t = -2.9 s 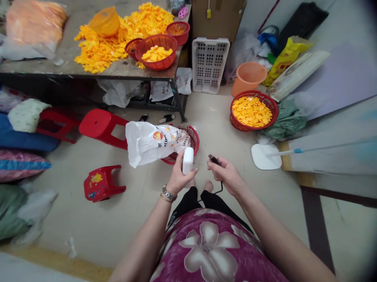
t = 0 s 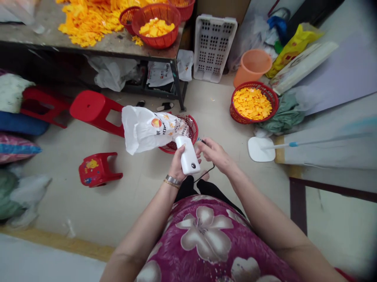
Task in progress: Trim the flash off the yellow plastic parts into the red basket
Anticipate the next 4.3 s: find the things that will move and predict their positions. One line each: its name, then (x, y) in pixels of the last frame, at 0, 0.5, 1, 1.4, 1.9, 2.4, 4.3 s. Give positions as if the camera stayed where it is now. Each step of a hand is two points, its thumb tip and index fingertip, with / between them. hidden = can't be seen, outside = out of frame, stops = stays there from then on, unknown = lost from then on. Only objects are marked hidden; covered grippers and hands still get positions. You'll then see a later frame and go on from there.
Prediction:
white power bank: (188, 155) (176, 143) (178, 147) (178, 150) (177, 150) (170, 153) (37, 197)
black USB cable: (209, 161) (200, 169) (200, 172) (200, 177) (199, 178) (191, 179) (63, 204)
left hand: (185, 146)/(193, 147) (172, 136)/(181, 131) (173, 139)/(180, 134) (174, 142)/(181, 138) (175, 142)/(181, 138) (164, 146)/(172, 141) (29, 194)/(39, 192)
right hand: (197, 142)/(198, 147) (195, 160)/(191, 166) (195, 163)/(191, 170) (196, 166)/(193, 173) (193, 165)/(190, 171) (190, 171)/(188, 177) (132, 153)/(132, 155)

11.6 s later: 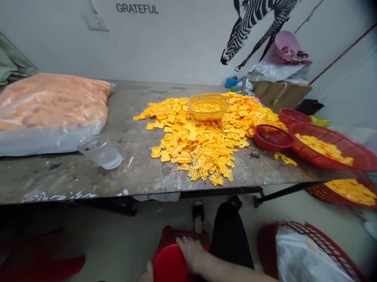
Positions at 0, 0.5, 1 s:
plain red plastic stool: (173, 260) (173, 272) (175, 268)

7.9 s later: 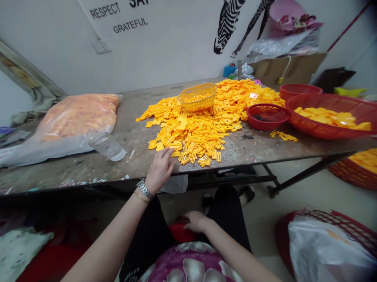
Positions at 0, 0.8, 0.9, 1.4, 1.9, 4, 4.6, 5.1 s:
plain red plastic stool: (183, 231) (179, 233) (179, 232) (176, 235) (176, 235) (192, 207) (193, 211) (198, 209)
yellow ribbed plastic part: hidden hidden hidden (173, 167) (181, 199) hidden (191, 189) (189, 184)
left hand: (174, 161)/(175, 151) (177, 149)/(177, 145) (177, 149)/(177, 146) (170, 172)/(170, 162) (177, 205)/(177, 188) unknown
right hand: (183, 225)/(183, 219) (183, 226)/(184, 218) (183, 227)/(183, 218) (190, 200)/(187, 193) (184, 196)/(184, 194) (193, 202)/(191, 193) (199, 215)/(196, 208) (199, 196)/(199, 194)

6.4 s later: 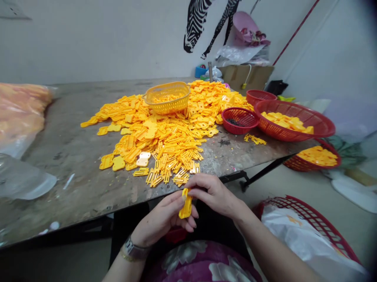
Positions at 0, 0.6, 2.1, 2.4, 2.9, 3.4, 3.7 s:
yellow ribbed plastic part: (186, 204) (185, 197) (166, 164) (163, 164) (164, 166) (164, 166) (160, 166)
left hand: (186, 196)/(195, 200) (188, 212)/(184, 185) (170, 166)/(173, 162) (167, 165)/(168, 160) (170, 168)/(168, 161) (170, 169)/(168, 162) (163, 166)/(163, 160)
right hand: (190, 192)/(185, 193) (194, 190)/(192, 183) (183, 170)/(186, 160) (188, 165)/(188, 157) (183, 161)/(187, 153) (186, 159)/(187, 159) (196, 158)/(194, 155)

